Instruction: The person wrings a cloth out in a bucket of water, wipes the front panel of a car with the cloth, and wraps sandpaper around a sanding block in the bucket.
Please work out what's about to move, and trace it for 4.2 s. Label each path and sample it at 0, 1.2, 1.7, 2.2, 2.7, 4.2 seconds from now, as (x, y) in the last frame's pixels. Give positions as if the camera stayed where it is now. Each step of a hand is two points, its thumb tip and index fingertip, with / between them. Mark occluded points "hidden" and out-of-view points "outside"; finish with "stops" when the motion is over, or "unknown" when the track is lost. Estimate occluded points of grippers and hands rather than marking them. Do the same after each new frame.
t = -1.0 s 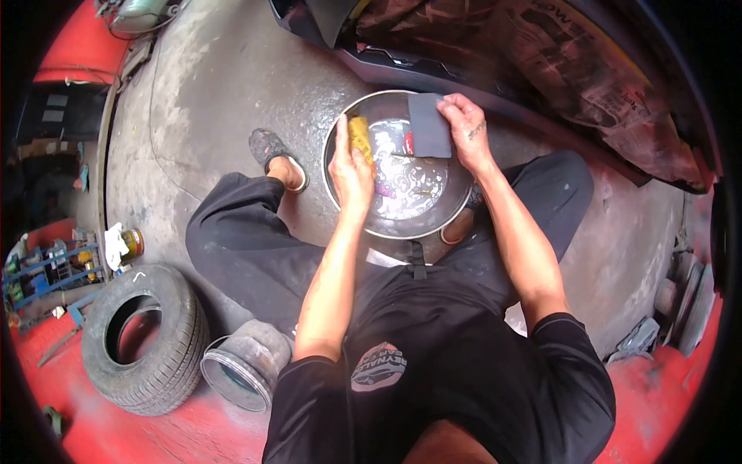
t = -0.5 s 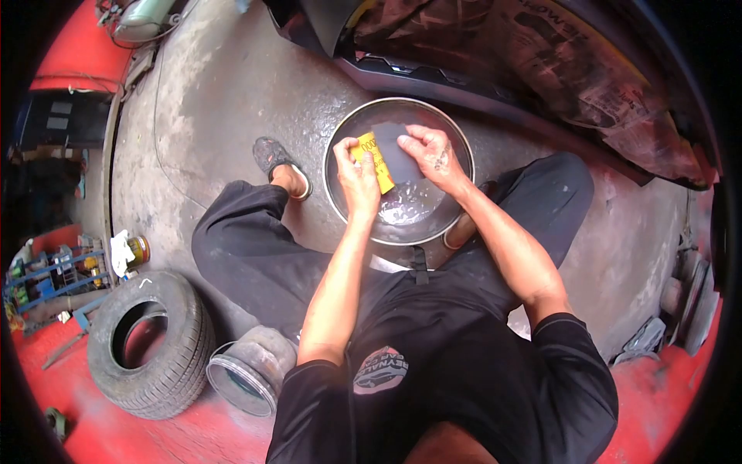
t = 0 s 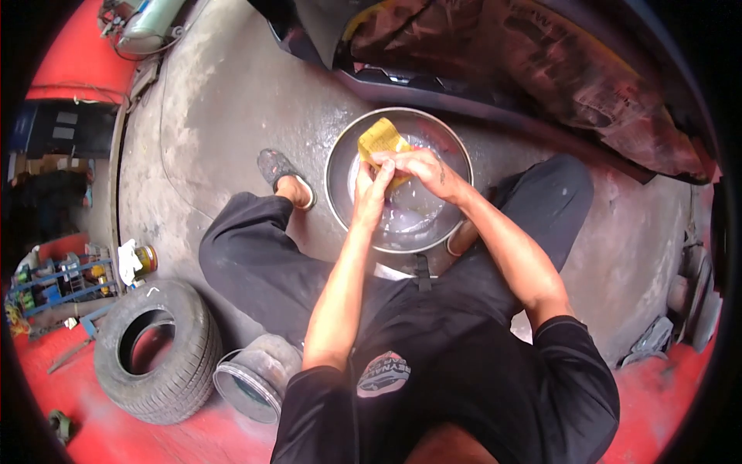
grey sandpaper sheet with yellow 2000-grit backing: (384, 140) (436, 160) (404, 170) (410, 169) (409, 169) hidden
left hand: (388, 162)/(385, 149) (362, 162)/(375, 152) (379, 167)/(387, 141) (379, 162)/(394, 141) (388, 163)/(401, 146) (342, 184)/(311, 137)
right hand: (399, 166)/(382, 160) (448, 153)/(443, 132) (407, 159)/(414, 145) (413, 155)/(419, 137) (416, 153)/(420, 140) (448, 181)/(432, 171)

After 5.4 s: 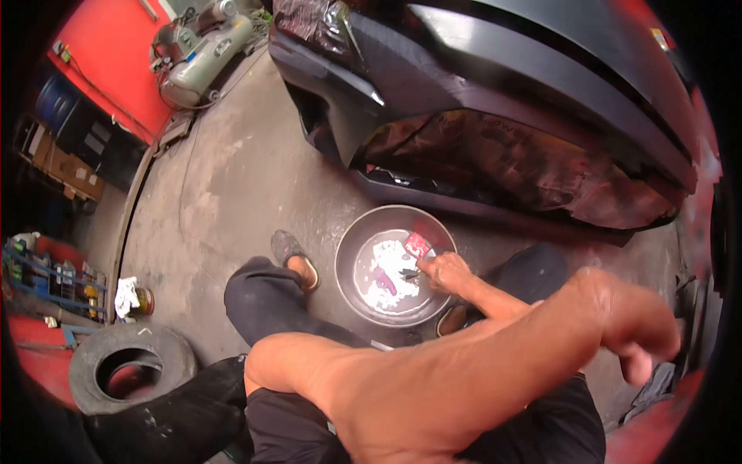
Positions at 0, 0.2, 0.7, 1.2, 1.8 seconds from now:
left hand: (557, 451)/(619, 357) (493, 301)/(508, 268) (366, 277)/(376, 258) (355, 234)/(356, 224) (378, 244)/(378, 226)

